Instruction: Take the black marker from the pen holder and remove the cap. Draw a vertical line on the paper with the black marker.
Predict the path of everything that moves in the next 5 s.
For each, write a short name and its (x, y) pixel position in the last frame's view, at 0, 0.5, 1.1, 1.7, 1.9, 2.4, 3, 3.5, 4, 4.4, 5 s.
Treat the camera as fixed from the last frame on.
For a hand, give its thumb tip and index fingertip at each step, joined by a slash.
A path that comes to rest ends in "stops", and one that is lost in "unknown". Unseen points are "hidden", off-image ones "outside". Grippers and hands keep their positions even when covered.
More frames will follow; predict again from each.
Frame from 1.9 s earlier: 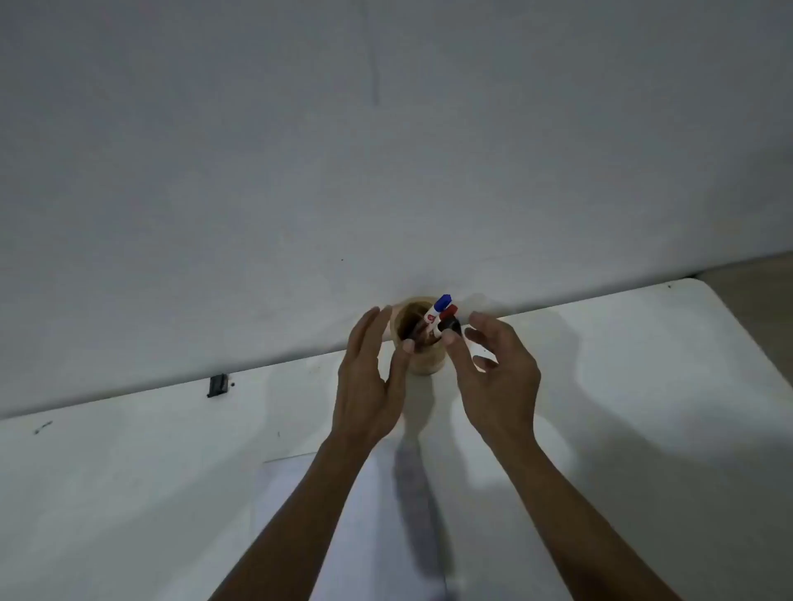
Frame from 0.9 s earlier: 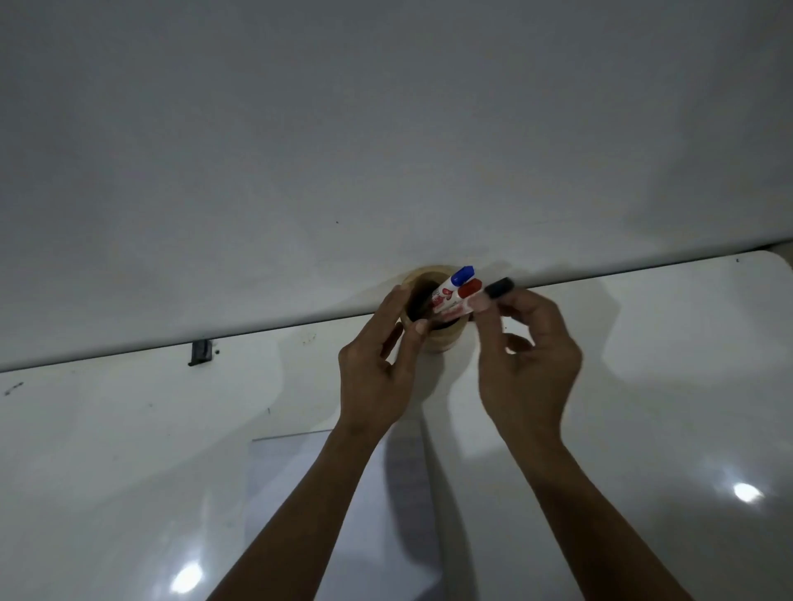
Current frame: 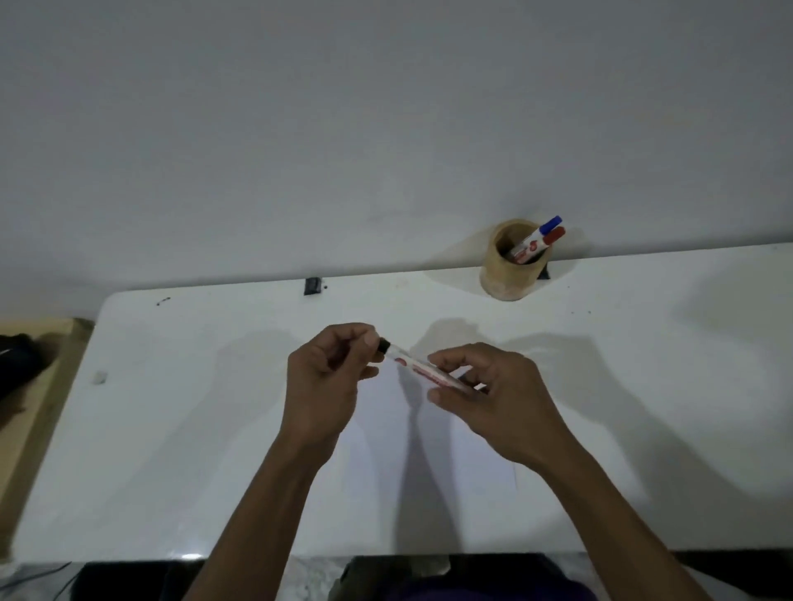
black marker: (424, 369) (368, 420) (414, 362) (416, 369) (406, 357) (404, 364) (403, 365) (405, 366) (412, 342) (392, 352) (333, 400)
black marker cap: (380, 346) (305, 432) (288, 355) (294, 356) (294, 356) (294, 356) (294, 356) (294, 356) (294, 356) (288, 360) (243, 407)
left hand: (371, 339)/(377, 332) (299, 424)/(308, 438) (290, 357)/(293, 353) (302, 366)/(280, 343) (346, 404)/(339, 372) (354, 417)/(347, 377) (354, 416)/(346, 377) (354, 415)/(346, 377) (318, 383)/(303, 358) (288, 365)/(288, 364) (238, 412)/(257, 400)
right hand: (429, 395)/(429, 366) (356, 419)/(351, 417) (404, 358)/(400, 359) (384, 366)/(398, 363) (374, 361)/(381, 351) (373, 358)/(382, 359) (370, 360)/(380, 363) (371, 363)/(380, 365) (376, 343)/(383, 335) (357, 355)/(366, 346) (276, 401)/(295, 397)

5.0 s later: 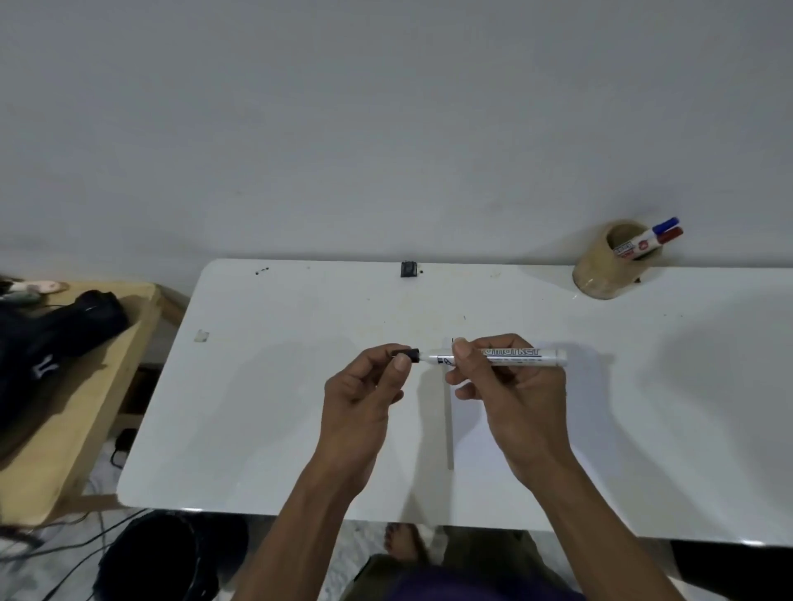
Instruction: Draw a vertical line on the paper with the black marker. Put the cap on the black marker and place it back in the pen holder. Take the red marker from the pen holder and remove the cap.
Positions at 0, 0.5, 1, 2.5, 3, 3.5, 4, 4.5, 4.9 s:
black marker: (493, 357) (593, 319) (601, 288) (638, 243) stops
black marker cap: (409, 356) (525, 311) (591, 254) (665, 227) stops
red marker: (648, 245) (648, 245) (648, 245) (630, 258) (757, 207) (560, 315) (509, 345) (501, 356) (544, 325)
red marker cap: (670, 234) (670, 234) (670, 234) (675, 234) outside (569, 295) (451, 339) (448, 367) (400, 325)
left hand: (414, 357)/(421, 351) (530, 311)/(529, 314) (601, 260)/(586, 262) (645, 257)/(634, 215) (643, 248)/(594, 215) (561, 279)/(560, 270) (454, 344)/(456, 334) (441, 364)/(447, 373) (403, 324)/(397, 326)
right hand: (467, 344)/(462, 350) (606, 306)/(606, 293) (603, 306)/(616, 265) (662, 237)/(669, 239) outside (559, 314)/(574, 286) (524, 346)/(537, 328) (491, 348)/(481, 351) (530, 314)/(526, 317)

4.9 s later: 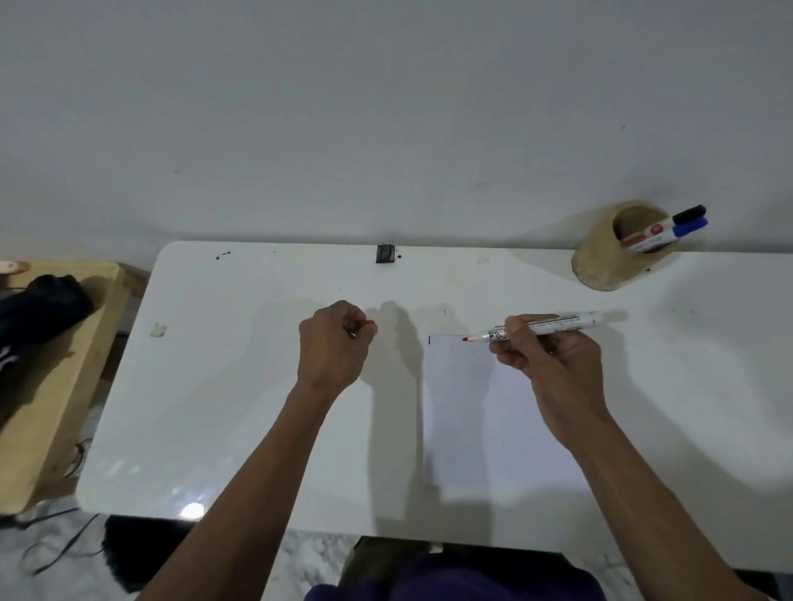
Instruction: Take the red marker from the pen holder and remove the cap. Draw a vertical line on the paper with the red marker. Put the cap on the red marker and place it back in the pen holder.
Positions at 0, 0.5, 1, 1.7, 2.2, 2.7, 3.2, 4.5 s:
red marker: (530, 328) (518, 347) (488, 349) (486, 347) (489, 351) (509, 324) (540, 300) (468, 387)
red marker cap: (368, 325) (370, 320) (370, 320) (370, 320) (370, 320) (370, 320) hidden (378, 395)
left hand: (371, 323)/(365, 326) (372, 321)/(342, 304) (428, 413)/(418, 368) (427, 410)/(420, 367) (427, 410)/(420, 366) (428, 408)/(419, 365) (365, 320)/(369, 302) (371, 412)/(388, 394)
right hand: (512, 322)/(507, 325) (475, 343)/(493, 342) (453, 346)/(465, 347) (452, 340)/(463, 345) (452, 346)/(465, 352) (468, 321)/(486, 316) (502, 296)/(514, 286) (417, 393)/(415, 394)

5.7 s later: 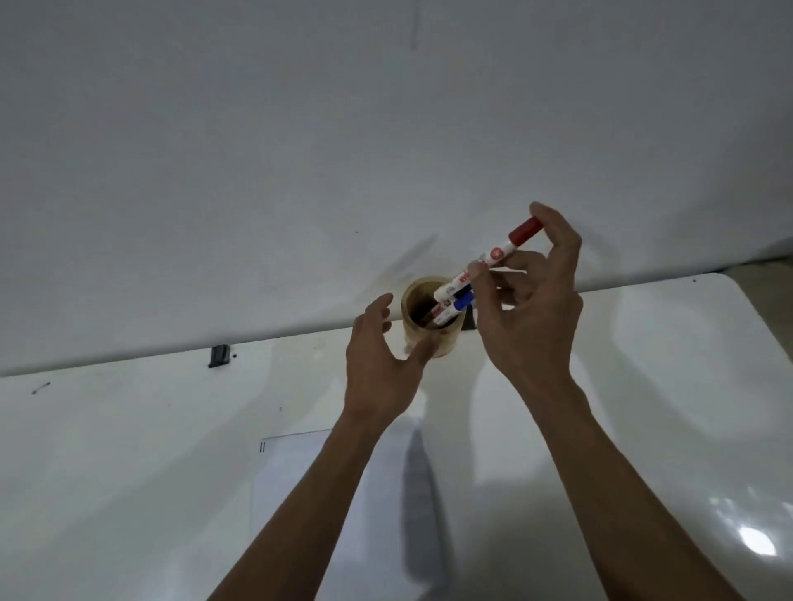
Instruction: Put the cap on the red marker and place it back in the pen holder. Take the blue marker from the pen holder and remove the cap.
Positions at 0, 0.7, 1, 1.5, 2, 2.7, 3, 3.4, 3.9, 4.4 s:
red marker: (483, 263) (441, 295) stops
red marker cap: (525, 230) (476, 271) (459, 285) stops
blue marker: (447, 313) (447, 313) (447, 313) (451, 310) (512, 341) (247, 527) (215, 557) (261, 490) (316, 426) (329, 448)
blue marker cap: (463, 301) (463, 301) (463, 301) (473, 296) (502, 262) (178, 515) (141, 571) (155, 511) (208, 421) (196, 430)
left hand: (437, 337)/(390, 293) (448, 326)/(414, 281) (440, 324)/(409, 281) (435, 326)/(408, 284) (394, 327)/(372, 298) (155, 505)/(165, 496) (144, 581)/(143, 575) (147, 509)/(148, 522) (201, 425)/(205, 422) (205, 466)/(186, 443)
right hand: (479, 263)/(534, 210) (462, 267)/(458, 267) (463, 288)/(486, 277) (463, 300)/(474, 299) (498, 268)/(510, 271) (242, 564)/(245, 542) (186, 589)/(212, 548) (224, 500)/(244, 477) (289, 427)/(287, 429) (287, 449)/(293, 443)

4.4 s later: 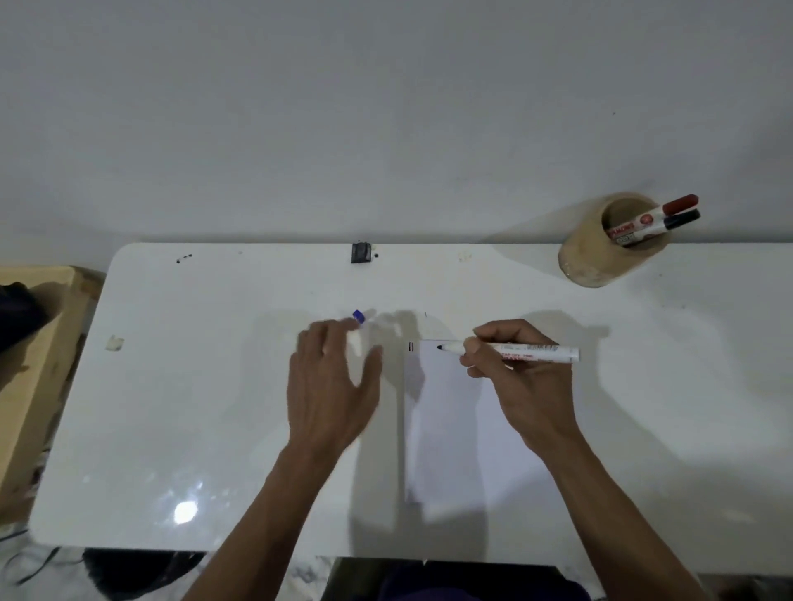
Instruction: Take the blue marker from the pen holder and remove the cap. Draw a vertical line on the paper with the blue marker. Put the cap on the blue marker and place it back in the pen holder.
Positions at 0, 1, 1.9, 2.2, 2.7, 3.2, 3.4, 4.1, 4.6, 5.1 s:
blue marker: (511, 352) (472, 348) (471, 351) (509, 322) (512, 322) (536, 317) (540, 370) (564, 454) (761, 306) (737, 167)
blue marker cap: (358, 317) (358, 317) (358, 317) (358, 317) (363, 319) (422, 331) (432, 371) (464, 396) outside (780, 140)
left hand: (374, 351)/(354, 326) (416, 426)/(405, 378) (417, 426)/(406, 378) (412, 404)/(389, 365) (352, 320)/(360, 306) (416, 335)/(425, 330) (424, 376)/(435, 370) (469, 398)/(483, 390) (655, 280)/(620, 260) (650, 255)/(609, 195)
right hand: (468, 346)/(477, 340) (434, 344)/(447, 347) (431, 349)/(447, 353) (462, 323)/(482, 315) (474, 329)/(490, 319) (514, 304)/(507, 312) (510, 354)/(500, 361) (590, 474)/(614, 462) (700, 313)/outside (730, 165)/(787, 122)

